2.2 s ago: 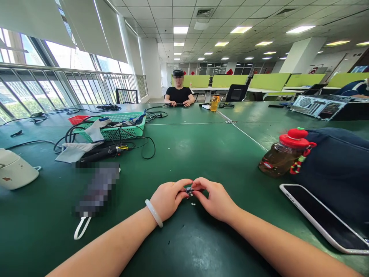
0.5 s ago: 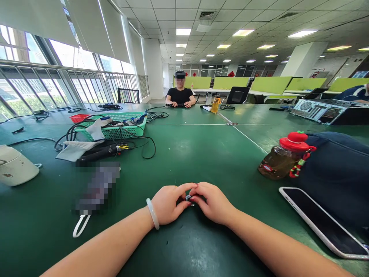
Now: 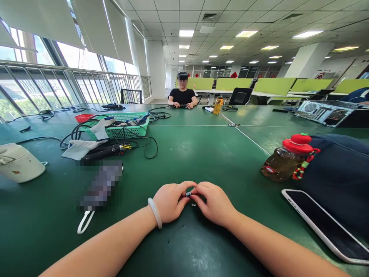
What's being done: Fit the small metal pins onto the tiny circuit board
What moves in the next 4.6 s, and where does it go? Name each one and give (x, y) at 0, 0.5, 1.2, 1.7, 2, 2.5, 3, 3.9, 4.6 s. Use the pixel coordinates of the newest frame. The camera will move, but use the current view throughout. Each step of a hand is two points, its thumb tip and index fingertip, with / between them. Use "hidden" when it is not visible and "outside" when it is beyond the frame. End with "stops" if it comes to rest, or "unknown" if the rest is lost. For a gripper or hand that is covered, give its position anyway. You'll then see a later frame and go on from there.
tiny blue circuit board: (189, 193) (187, 194) (189, 196) (189, 198) (188, 195) (189, 197) (190, 202) (181, 186) (187, 193)
left hand: (188, 199)/(196, 187) (187, 198)/(193, 190) (189, 203)/(196, 189) (190, 203)/(197, 188) (187, 200)/(195, 187) (188, 202)/(196, 189) (187, 207)/(200, 193) (184, 189)/(187, 185) (193, 201)/(192, 194)
right hand: (194, 195)/(192, 197) (192, 195)/(192, 198) (193, 197)/(192, 200) (194, 199)/(192, 201) (192, 196)/(194, 200) (194, 197)/(193, 202) (192, 204)/(190, 206) (195, 202)/(196, 206) (194, 195)/(191, 199)

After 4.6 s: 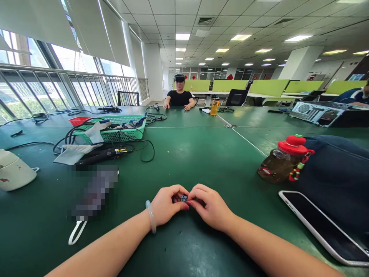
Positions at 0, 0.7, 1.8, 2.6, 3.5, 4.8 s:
tiny blue circuit board: (184, 198) (184, 198) (179, 188) (177, 188) (179, 191) (180, 200)
left hand: (190, 206)/(189, 198) (189, 204)/(190, 196) (181, 192)/(181, 187) (179, 192)/(179, 187) (181, 195)/(181, 189) (190, 209)/(186, 203)

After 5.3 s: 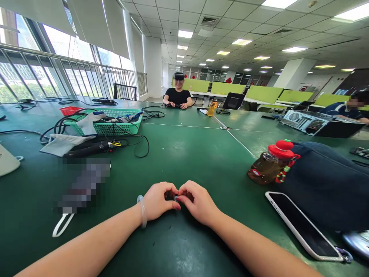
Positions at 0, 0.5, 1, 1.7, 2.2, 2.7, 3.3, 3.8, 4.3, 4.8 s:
tiny blue circuit board: (176, 198) (169, 184) (172, 185) (174, 190) (175, 191) (174, 187) (173, 184) (174, 185) (174, 187) (175, 196)
left hand: (181, 206)/(178, 198) (171, 188)/(171, 182) (174, 192)/(173, 185) (180, 197)/(177, 189) (180, 198)/(177, 190) (180, 193)/(177, 187) (178, 190)/(175, 184) (179, 190)/(175, 185) (180, 192)/(175, 186) (182, 203)/(178, 196)
right hand: (179, 195)/(180, 196) (171, 209)/(166, 208) (177, 202)/(175, 204) (183, 191)/(177, 189) (184, 193)/(179, 190) (189, 188)/(183, 180) (175, 215)/(171, 203) (173, 215)/(172, 216) (173, 217)/(175, 216) (183, 197)/(180, 198)

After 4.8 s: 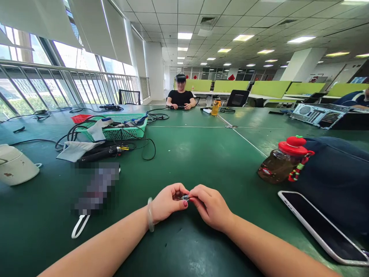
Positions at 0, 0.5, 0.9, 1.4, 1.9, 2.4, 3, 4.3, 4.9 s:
tiny blue circuit board: (185, 198) (187, 201) (188, 206) (186, 210) (186, 209) (186, 203) (185, 196) (185, 193) (186, 191)
left hand: (192, 204)/(188, 197) (189, 207)/(191, 200) (187, 214)/(191, 204) (185, 219)/(191, 207) (185, 218)/(190, 206) (186, 213)/(190, 201) (189, 204)/(188, 196) (191, 201)/(186, 194) (190, 198)/(188, 192)
right hand: (193, 198)/(189, 199) (192, 209)/(187, 207) (192, 216)/(188, 214) (193, 216)/(189, 214) (191, 217)/(190, 211) (194, 209)/(189, 205) (197, 202)/(188, 196) (195, 197)/(189, 194) (196, 194)/(190, 184)

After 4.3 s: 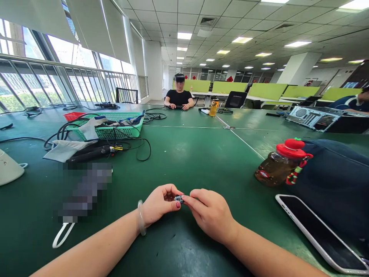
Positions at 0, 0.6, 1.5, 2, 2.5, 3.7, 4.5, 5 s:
right hand: (189, 203)/(183, 199) (191, 199)/(185, 187) (191, 201)/(191, 204) (190, 198)/(191, 201) (188, 197)/(186, 199) (192, 202)/(192, 204) (197, 195)/(196, 200) (199, 195)/(197, 199)

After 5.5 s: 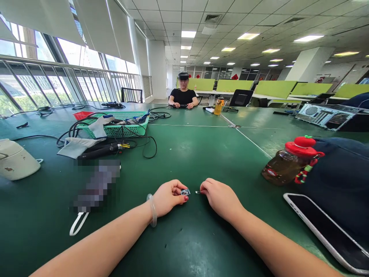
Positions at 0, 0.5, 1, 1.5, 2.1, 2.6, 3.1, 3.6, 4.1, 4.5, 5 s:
tiny blue circuit board: (186, 192) (186, 195) (185, 190) (184, 191) hidden hidden hidden hidden (189, 183) (185, 178) (181, 172)
small metal pin: (197, 192) (190, 194) hidden hidden hidden hidden hidden hidden hidden hidden hidden
left hand: (191, 199)/(187, 191) (192, 202)/(189, 195) (190, 194)/(189, 188) (192, 194)/(194, 187) (143, 169)/(147, 165) (138, 171)/(140, 169) (146, 166)/(147, 164) (196, 177)/(197, 174) (191, 171)/(193, 173) (183, 168)/(186, 169) (181, 175)/(185, 168)
right hand: (204, 189)/(203, 194) (195, 192)/(192, 196) (193, 193)/(189, 189) (185, 199)/(189, 197) (190, 189)/(191, 194) (193, 188)/(193, 194) (191, 189)/(191, 194) (187, 195)/(189, 184) (187, 191)/(190, 189) (186, 194)/(185, 186) (184, 193)/(182, 190)

